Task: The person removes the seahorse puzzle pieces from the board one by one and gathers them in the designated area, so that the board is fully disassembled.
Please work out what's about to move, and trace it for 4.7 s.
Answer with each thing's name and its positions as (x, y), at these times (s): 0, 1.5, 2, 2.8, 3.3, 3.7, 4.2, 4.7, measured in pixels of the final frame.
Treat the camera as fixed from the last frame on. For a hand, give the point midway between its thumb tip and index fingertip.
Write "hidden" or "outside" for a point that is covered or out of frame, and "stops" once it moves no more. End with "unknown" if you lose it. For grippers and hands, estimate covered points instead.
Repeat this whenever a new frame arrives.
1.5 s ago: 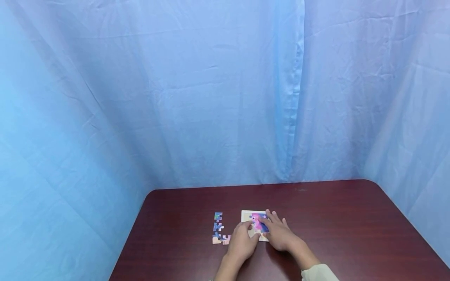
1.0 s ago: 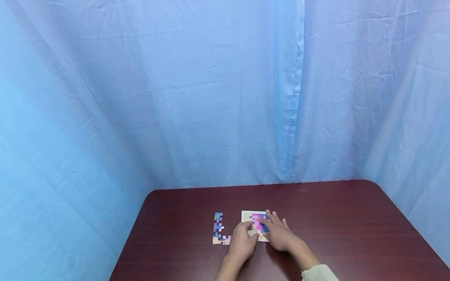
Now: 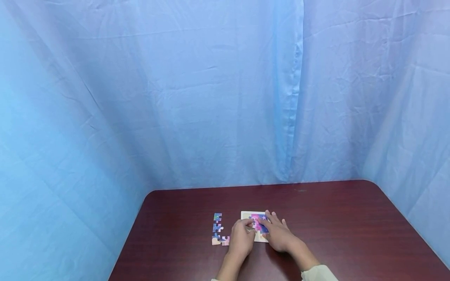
pink seahorse body puzzle piece: (257, 226) (256, 227) (255, 228) (248, 227) (243, 225) (236, 224) (230, 224) (227, 228)
left hand: (257, 225) (258, 225) (258, 226) (251, 227) (245, 226) (239, 224) (232, 224) (230, 227)

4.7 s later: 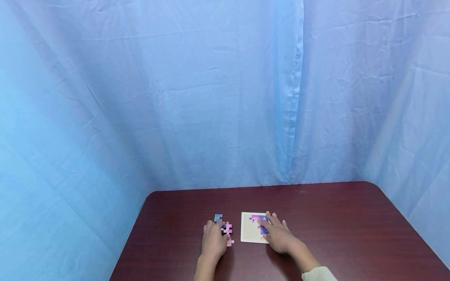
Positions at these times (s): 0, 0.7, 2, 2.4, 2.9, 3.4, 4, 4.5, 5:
left hand: (230, 227) (231, 228) (233, 225) (244, 224) (253, 224) (256, 224) stops

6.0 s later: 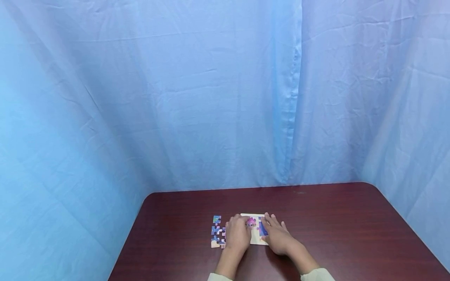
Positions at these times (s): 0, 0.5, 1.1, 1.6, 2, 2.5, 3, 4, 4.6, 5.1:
pink seahorse head puzzle piece: (251, 222) (250, 222) (248, 223) (243, 222) (236, 221) (230, 220) (226, 219) stops
left hand: (253, 221) (250, 221) (247, 219) (241, 218) (235, 218) (228, 216) (225, 216) (236, 219) (260, 233) (261, 233)

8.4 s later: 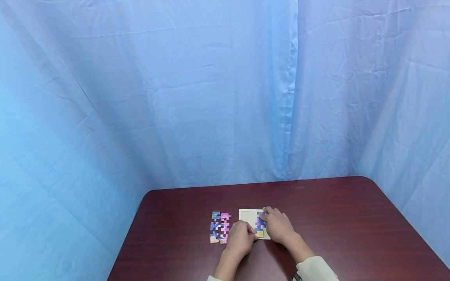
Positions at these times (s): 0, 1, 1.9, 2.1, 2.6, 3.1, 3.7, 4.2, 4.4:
yellow and blue corner puzzle piece: (259, 233) (257, 237) (240, 236) (238, 236) (236, 238) stops
left hand: (259, 234) (256, 238) (241, 237) (239, 237) (237, 238) (239, 237) (260, 233) (265, 225) (267, 223)

